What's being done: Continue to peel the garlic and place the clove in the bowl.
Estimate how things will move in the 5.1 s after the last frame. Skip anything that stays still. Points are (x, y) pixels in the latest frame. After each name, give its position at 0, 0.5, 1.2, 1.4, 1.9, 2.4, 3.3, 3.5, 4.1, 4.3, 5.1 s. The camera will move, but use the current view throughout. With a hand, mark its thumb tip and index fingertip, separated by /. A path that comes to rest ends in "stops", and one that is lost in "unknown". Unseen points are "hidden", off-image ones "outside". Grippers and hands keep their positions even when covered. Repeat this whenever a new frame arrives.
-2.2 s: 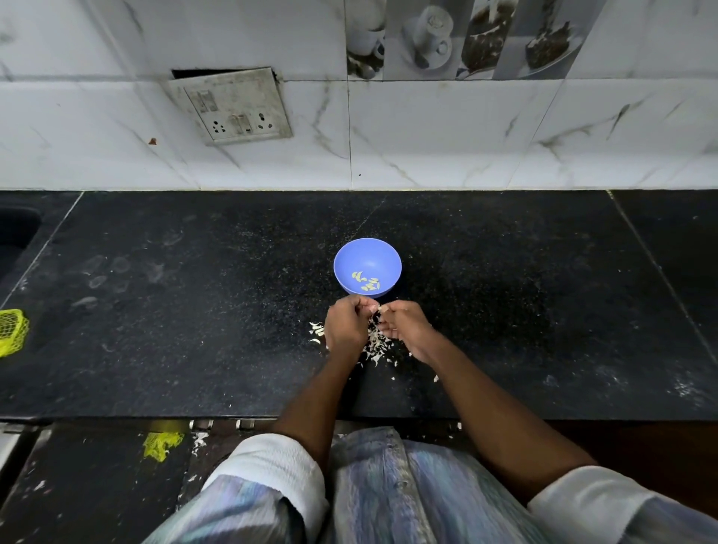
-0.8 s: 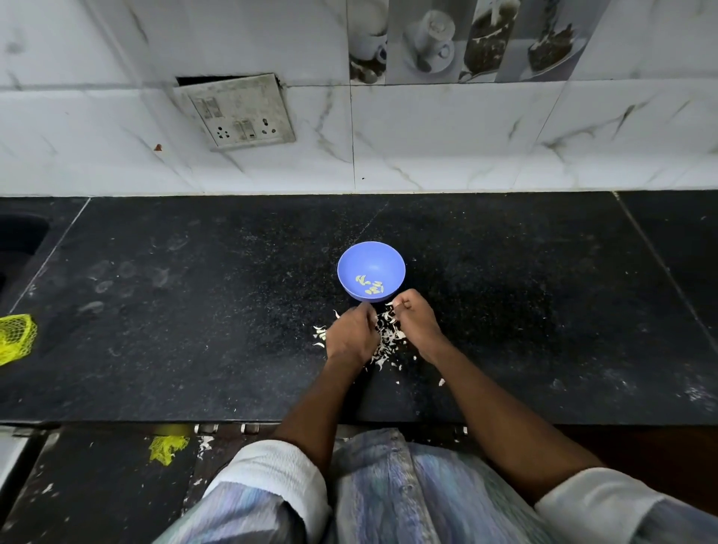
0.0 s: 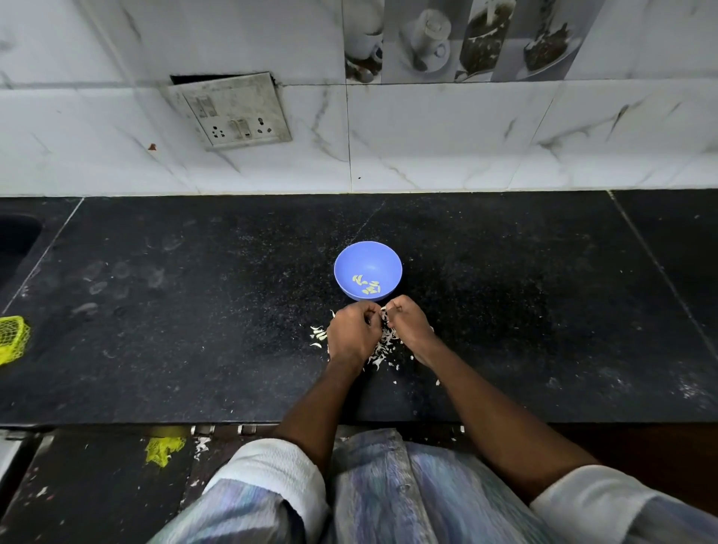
small garlic clove: (383, 311) (383, 310) (384, 306) (387, 302) (390, 310) (371, 278) hidden hidden hidden hidden hidden
small garlic clove: hidden hidden hidden hidden hidden hidden hidden hidden (321, 332) (318, 332) (331, 319)
left hand: (376, 317)/(379, 315) (376, 312)/(375, 317) (374, 308)/(375, 321) (370, 305)/(364, 328) (381, 321)/(385, 320) (360, 329)/(374, 322) (295, 329)/(310, 314) (297, 325)/(310, 316) (310, 346)/(315, 338) (311, 346)/(314, 339) (329, 322)/(330, 320)
right hand: (391, 310)/(388, 315) (389, 307)/(388, 313) (389, 308)/(382, 307) (391, 300)/(387, 309) (393, 301)/(390, 318) (366, 282)/(372, 277) (336, 321)/(336, 314) (342, 324)/(336, 317) (331, 336)/(327, 330) (329, 340)/(324, 338) (340, 322)/(336, 318)

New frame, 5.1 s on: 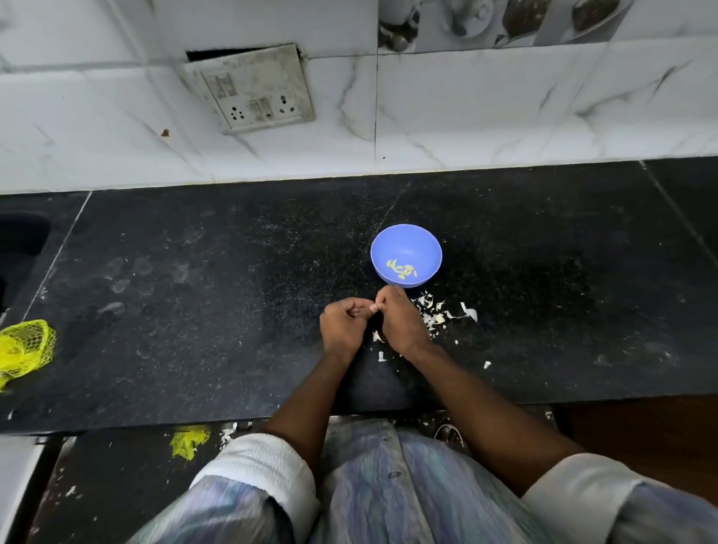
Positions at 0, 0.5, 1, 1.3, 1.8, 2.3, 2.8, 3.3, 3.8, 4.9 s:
small garlic clove: (375, 306) (408, 302) (419, 292) (422, 294) (430, 295) hidden hidden hidden hidden hidden
small garlic clove: hidden hidden hidden hidden hidden (373, 311) (355, 320) (381, 306) (396, 301) (421, 304)
left hand: (372, 310)/(373, 308) (401, 306)/(408, 300) (415, 296)/(420, 292) (413, 297)/(418, 297) (419, 314)/(429, 307) (348, 332)/(359, 308) (348, 334)/(351, 327) (363, 313)/(372, 307) (387, 302)/(394, 298) (412, 306)/(419, 304)
right hand: (384, 309)/(380, 305) (415, 309)/(410, 311) (422, 293)/(419, 299) (428, 299)/(422, 302) (436, 292)/(448, 308) (395, 322)/(381, 316) (371, 324)/(364, 322) (392, 313)/(385, 308) (400, 302)/(400, 306) (421, 308)/(420, 310)

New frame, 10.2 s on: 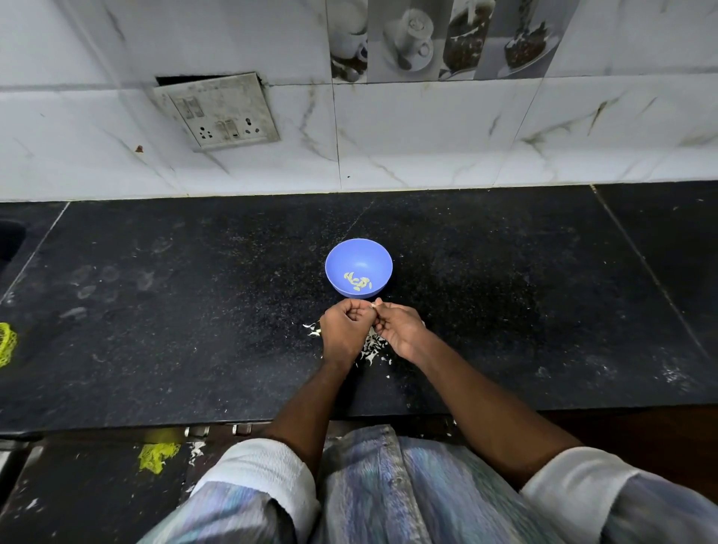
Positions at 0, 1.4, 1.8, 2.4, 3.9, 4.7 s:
left hand: (372, 310)/(372, 311) (370, 318)/(361, 316) (357, 318)/(357, 313) (368, 315)/(365, 312) (367, 315)/(371, 310) (361, 317)/(359, 308)
right hand: (374, 307)/(370, 308) (380, 312)/(378, 314) (380, 324)/(374, 322) (377, 314)/(375, 311) (382, 311)/(378, 310) (383, 309)/(383, 317)

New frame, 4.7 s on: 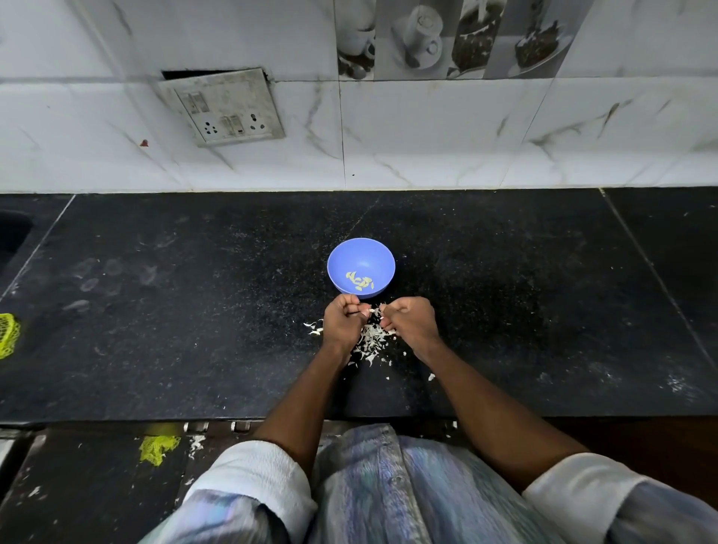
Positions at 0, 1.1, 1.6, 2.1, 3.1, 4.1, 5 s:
left hand: (362, 317)/(360, 308) (364, 321)/(359, 308) (366, 317)/(372, 315) (371, 316)/(371, 322) (373, 307)/(369, 323) (376, 311)/(378, 312) (366, 314)/(369, 318)
right hand: (384, 309)/(384, 318) (376, 316)/(373, 315) (377, 316)/(377, 315) (382, 316)/(377, 315) (386, 308)/(380, 309) (377, 308)/(376, 305) (375, 313)/(370, 307)

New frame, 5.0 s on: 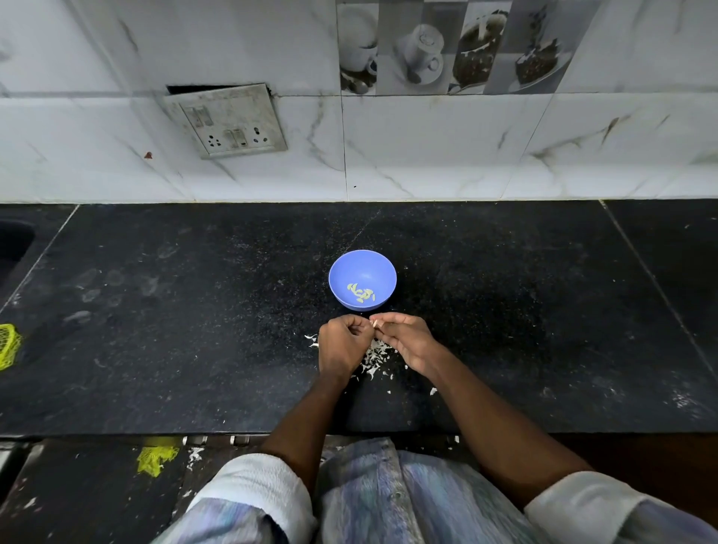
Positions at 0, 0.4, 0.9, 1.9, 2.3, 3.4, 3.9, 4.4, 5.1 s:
small garlic clove: (375, 324) (370, 322) (372, 328) (374, 310) (372, 284) hidden hidden hidden hidden
small garlic clove: hidden hidden hidden hidden hidden (330, 333) (358, 329) (377, 325) (372, 324)
left hand: (367, 327)/(370, 332) (363, 325)/(367, 329) (362, 331)/(367, 328) (347, 337)/(367, 328) (341, 322)/(357, 320) (314, 339)/(321, 331) (352, 334)/(355, 331) (376, 328)/(375, 327) (369, 329)/(371, 327)
right hand: (377, 326)/(372, 320) (374, 329)/(372, 320) (382, 331)/(374, 328) (373, 316)/(375, 312) (379, 283)/(372, 279) (346, 339)/(333, 332) (369, 331)/(361, 322) (385, 331)/(379, 331) (383, 328)/(377, 329)

